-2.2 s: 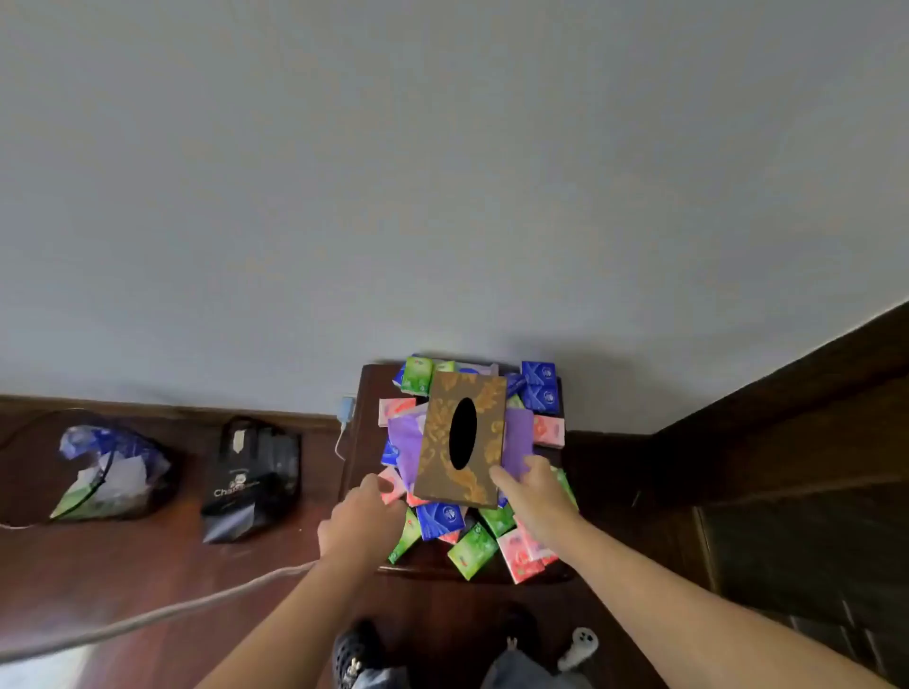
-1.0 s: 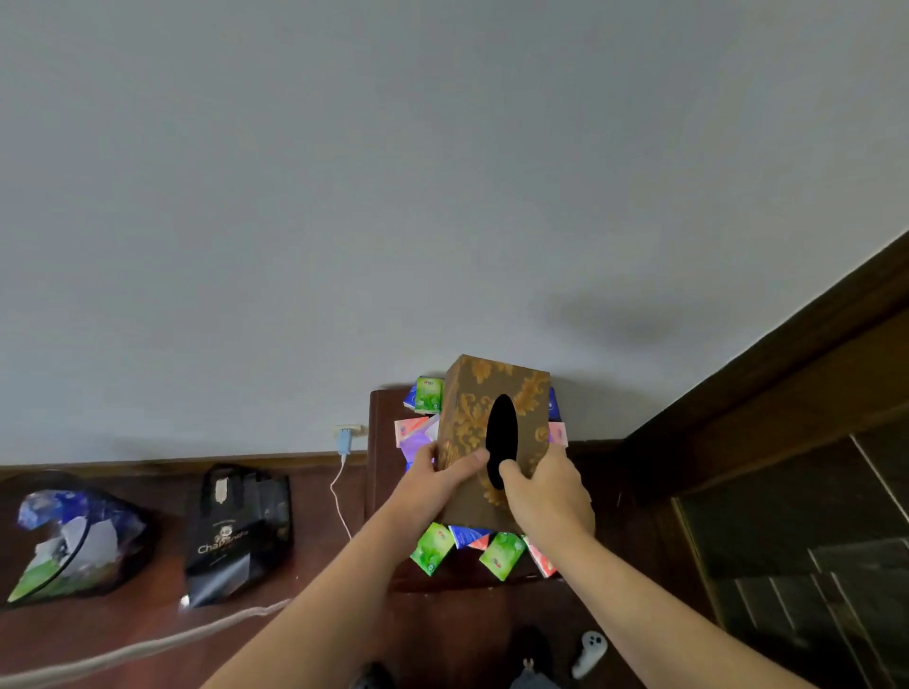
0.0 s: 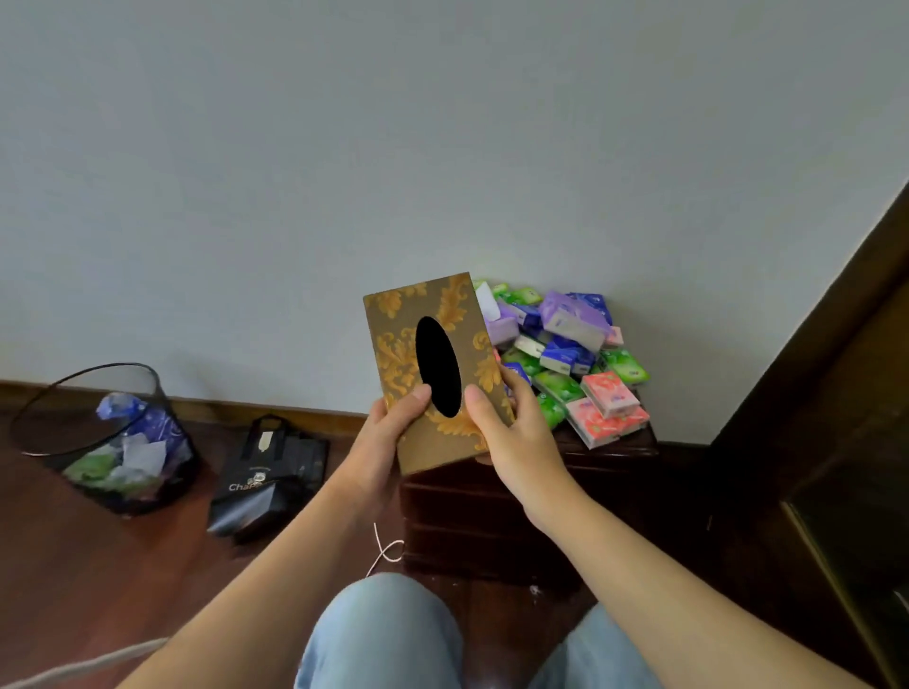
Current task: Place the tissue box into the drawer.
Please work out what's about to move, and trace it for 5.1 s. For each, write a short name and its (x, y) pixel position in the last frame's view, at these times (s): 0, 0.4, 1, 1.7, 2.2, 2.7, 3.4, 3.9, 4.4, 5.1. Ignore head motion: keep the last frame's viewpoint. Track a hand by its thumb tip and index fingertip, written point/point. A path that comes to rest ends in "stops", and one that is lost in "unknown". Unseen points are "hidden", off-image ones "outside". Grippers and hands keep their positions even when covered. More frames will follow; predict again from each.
brown tissue box with gold leaf pattern: (439, 371) (499, 417) (519, 405) (506, 401) (505, 401) (468, 407) (391, 467) (436, 519) (481, 562) (473, 539)
dark wooden drawer: (476, 528) (476, 528) (476, 528) (476, 528) (476, 528) (516, 529) (495, 554) (515, 579) stops
left hand: (433, 392)/(441, 395) (495, 454)/(475, 436) (526, 437)/(481, 418) (516, 435)/(490, 421) (515, 434)/(488, 421) (476, 444)/(459, 428) (392, 506)/(370, 489) (426, 558)/(405, 533) (473, 588)/(458, 584) (416, 562)/(398, 553)
right hand: (468, 389)/(485, 363) (546, 447)/(556, 410) (615, 503)/(630, 505) (594, 508)/(616, 512) (602, 519)/(617, 510) (587, 539)/(613, 525) (510, 606)/(513, 590) (521, 678)/(515, 650) (502, 558)/(484, 567) (467, 539)/(508, 550)

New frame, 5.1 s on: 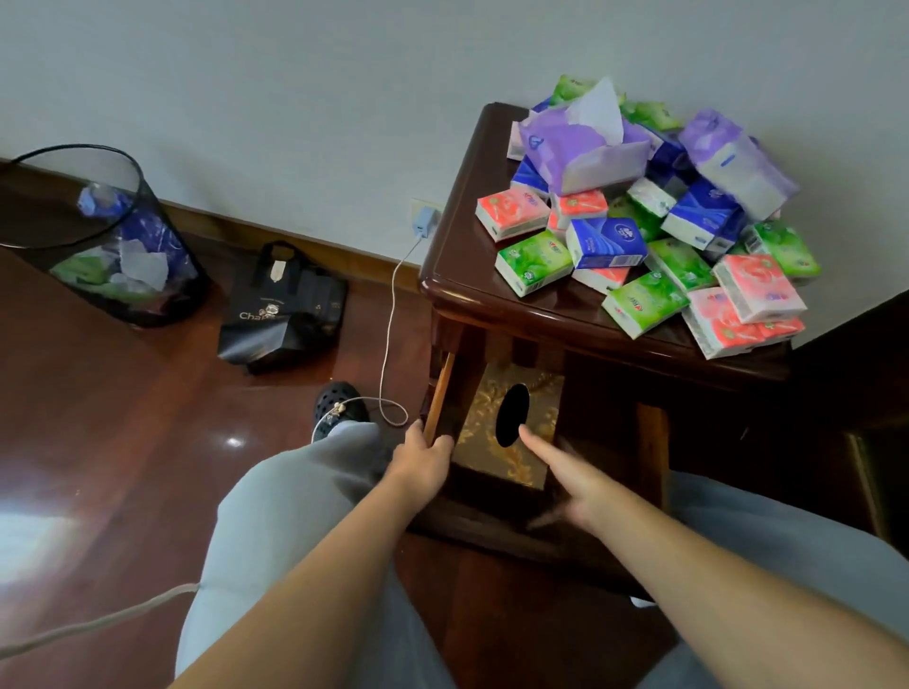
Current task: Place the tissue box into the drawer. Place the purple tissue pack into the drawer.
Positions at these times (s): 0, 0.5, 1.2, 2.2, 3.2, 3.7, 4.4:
brown tissue box with gold leaf pattern: (511, 422) (487, 395) (491, 391) (514, 378) stops
purple tissue pack with slit: (739, 165) (739, 165) (739, 165) (731, 158) (766, 167) (597, 463) (553, 414)
purple tissue pack with protruding tissue: (585, 146) (585, 146) (585, 146) (593, 135) (622, 158) (486, 428) (500, 422)
left hand: (446, 437)/(423, 421) (459, 437)/(428, 399) (482, 423)/(459, 374) (583, 130)/(522, 157) (606, 214)/(596, 195) (485, 451)/(476, 428) (499, 439)/(481, 420)
right hand: (511, 426)/(545, 436) (488, 417)/(513, 405) (506, 423)/(526, 406) (752, 143)/(779, 204) (789, 192)/(757, 186) (606, 488)/(597, 468) (553, 424)/(560, 414)

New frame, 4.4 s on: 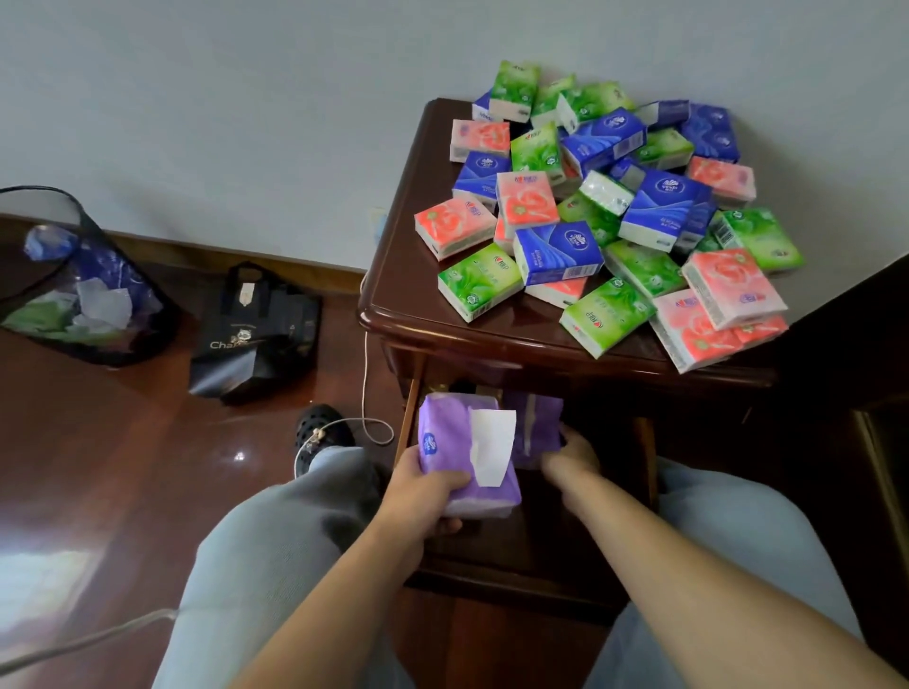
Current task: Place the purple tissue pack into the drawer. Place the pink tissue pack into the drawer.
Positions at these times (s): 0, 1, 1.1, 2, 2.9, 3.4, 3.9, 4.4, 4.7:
purple tissue pack with protruding tissue: (469, 452) (610, 476) (601, 472) (595, 442) (597, 421) stops
small pink tissue pack: (733, 287) (733, 287) (733, 287) (733, 287) (733, 287) (733, 287) (723, 283) (696, 308) (583, 377)
left hand: (468, 472)/(449, 451) (505, 508)/(504, 440) (505, 503)/(499, 434) (498, 503)/(490, 431) (495, 488)/(485, 424) (524, 460)/(532, 430) (591, 438)/(607, 407) (645, 351)/(589, 325) (606, 397)/(570, 356)
right hand: (533, 440)/(542, 427) (619, 514)/(621, 509) (613, 511)/(613, 509) (611, 482)/(593, 475) (558, 443)/(553, 426) (602, 449)/(599, 448) (693, 321)/(747, 264) (686, 357)/(792, 262) (620, 412)/(658, 297)

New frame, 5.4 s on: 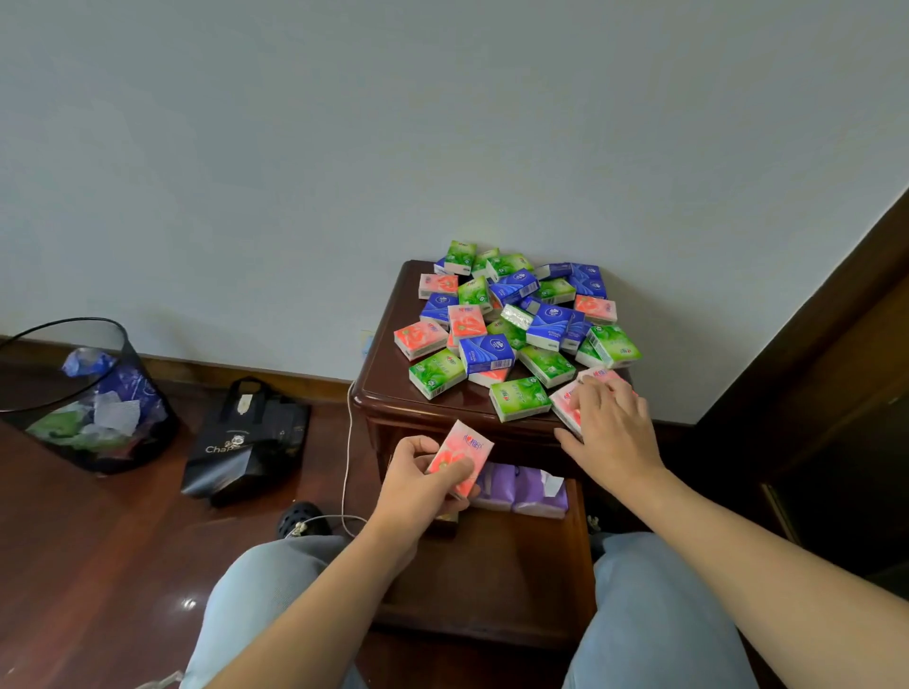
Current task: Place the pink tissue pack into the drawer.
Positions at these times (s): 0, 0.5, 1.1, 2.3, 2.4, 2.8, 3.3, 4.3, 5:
small pink tissue pack: (460, 457) (525, 450) (464, 461) (354, 502) (360, 504) (388, 521) (434, 573) (420, 590) (424, 588)
small pink tissue pack: (572, 406) (576, 389) (562, 439) (392, 588) stops
left hand: (469, 464)/(442, 452) (524, 457)/(529, 424) (467, 471)/(460, 434) (360, 490)/(350, 478) (361, 487)/(355, 481) (379, 490)/(383, 491) (375, 521)/(371, 516) (394, 530)/(379, 512) (507, 429)/(509, 425)
right hand: (560, 435)/(581, 401) (562, 408)/(587, 379) (534, 435)/(548, 406) (399, 578)/(400, 568) (400, 576)/(399, 567) (401, 491)/(403, 485) (436, 564)/(432, 546) (429, 571)/(430, 543) (593, 418)/(610, 387)

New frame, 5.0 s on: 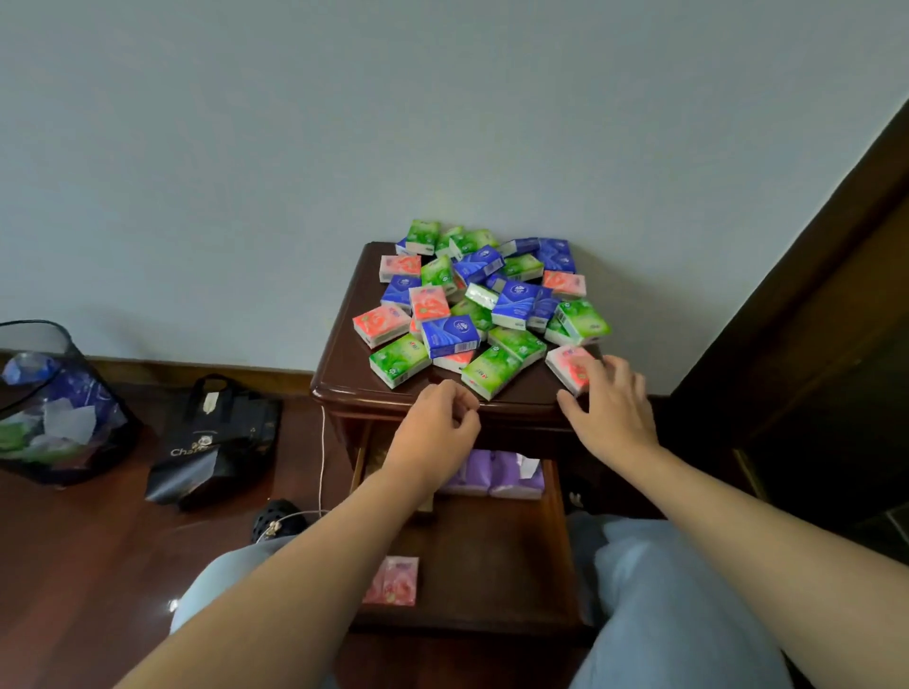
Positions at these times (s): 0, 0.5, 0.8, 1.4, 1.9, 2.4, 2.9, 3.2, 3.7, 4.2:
small pink tissue pack: (571, 368) (546, 384) (544, 380) (545, 381) (541, 422) (473, 559) (439, 593) (436, 584) stops
small pink tissue pack: (429, 303) (429, 303) (433, 297) (408, 283) (419, 371) (367, 531) (376, 546) (382, 537) (428, 534) (471, 579)
left hand: (473, 414)/(475, 410) (421, 360)/(410, 330) (442, 299)/(429, 284) (439, 292)/(431, 289) (447, 385)/(414, 330) (387, 563)/(368, 511) (378, 538)/(373, 516) (384, 533)/(380, 512) (425, 559)/(411, 504) (418, 585)/(419, 553)
right hand: (563, 397)/(580, 363) (526, 403)/(546, 372) (528, 406)/(541, 366) (529, 406)/(543, 363) (518, 466)/(527, 409) (460, 560)/(468, 537) (440, 590)/(442, 566) (435, 583)/(438, 562) (418, 533)/(424, 513) (477, 576)/(469, 550)

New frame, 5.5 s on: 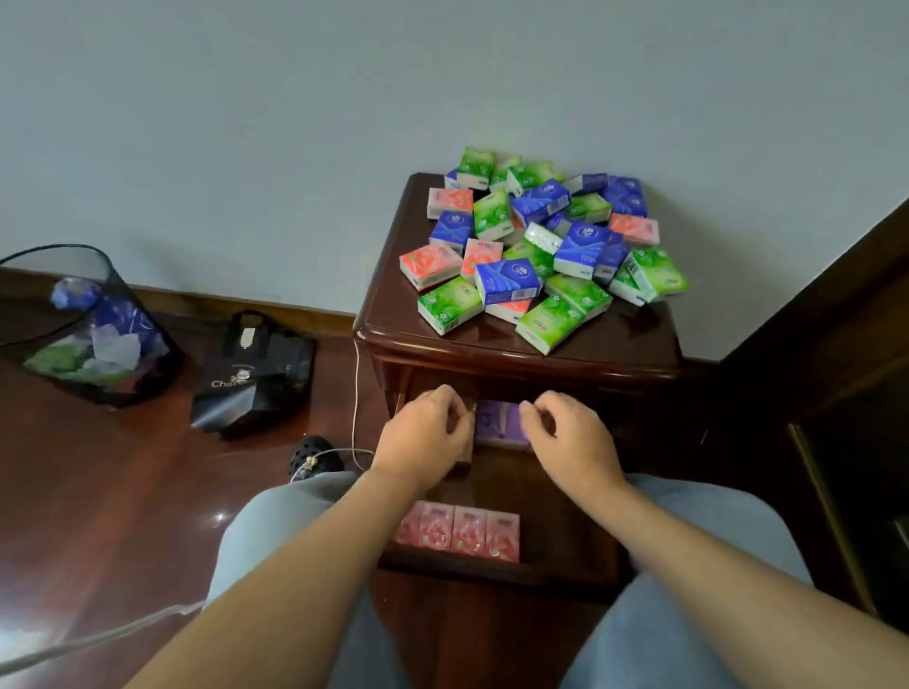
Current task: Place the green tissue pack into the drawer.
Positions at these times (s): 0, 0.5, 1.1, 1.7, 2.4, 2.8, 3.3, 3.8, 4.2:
small green tissue pack: (548, 324) (555, 340) (576, 376) (556, 508) (543, 527) (534, 540) (534, 538) (544, 540) (544, 540)
small green tissue pack: (450, 304) (454, 297) (454, 311) (469, 467) (463, 493) (477, 499) (480, 506) (500, 493) (528, 490)
left hand: (471, 414)/(462, 419) (458, 358)/(447, 302) (455, 339)/(436, 305) (472, 504)/(468, 437) (488, 517)/(474, 474) (480, 490)/(481, 468) (468, 480)/(482, 472) (497, 486)/(507, 482) (513, 463)/(551, 501)
right hand: (526, 405)/(536, 425) (542, 367)/(559, 326) (557, 413)/(587, 345) (542, 512)/(566, 485) (554, 519)/(541, 500) (548, 541)/(538, 515) (548, 526)/(542, 499) (526, 468)/(515, 443) (539, 476)/(538, 466)

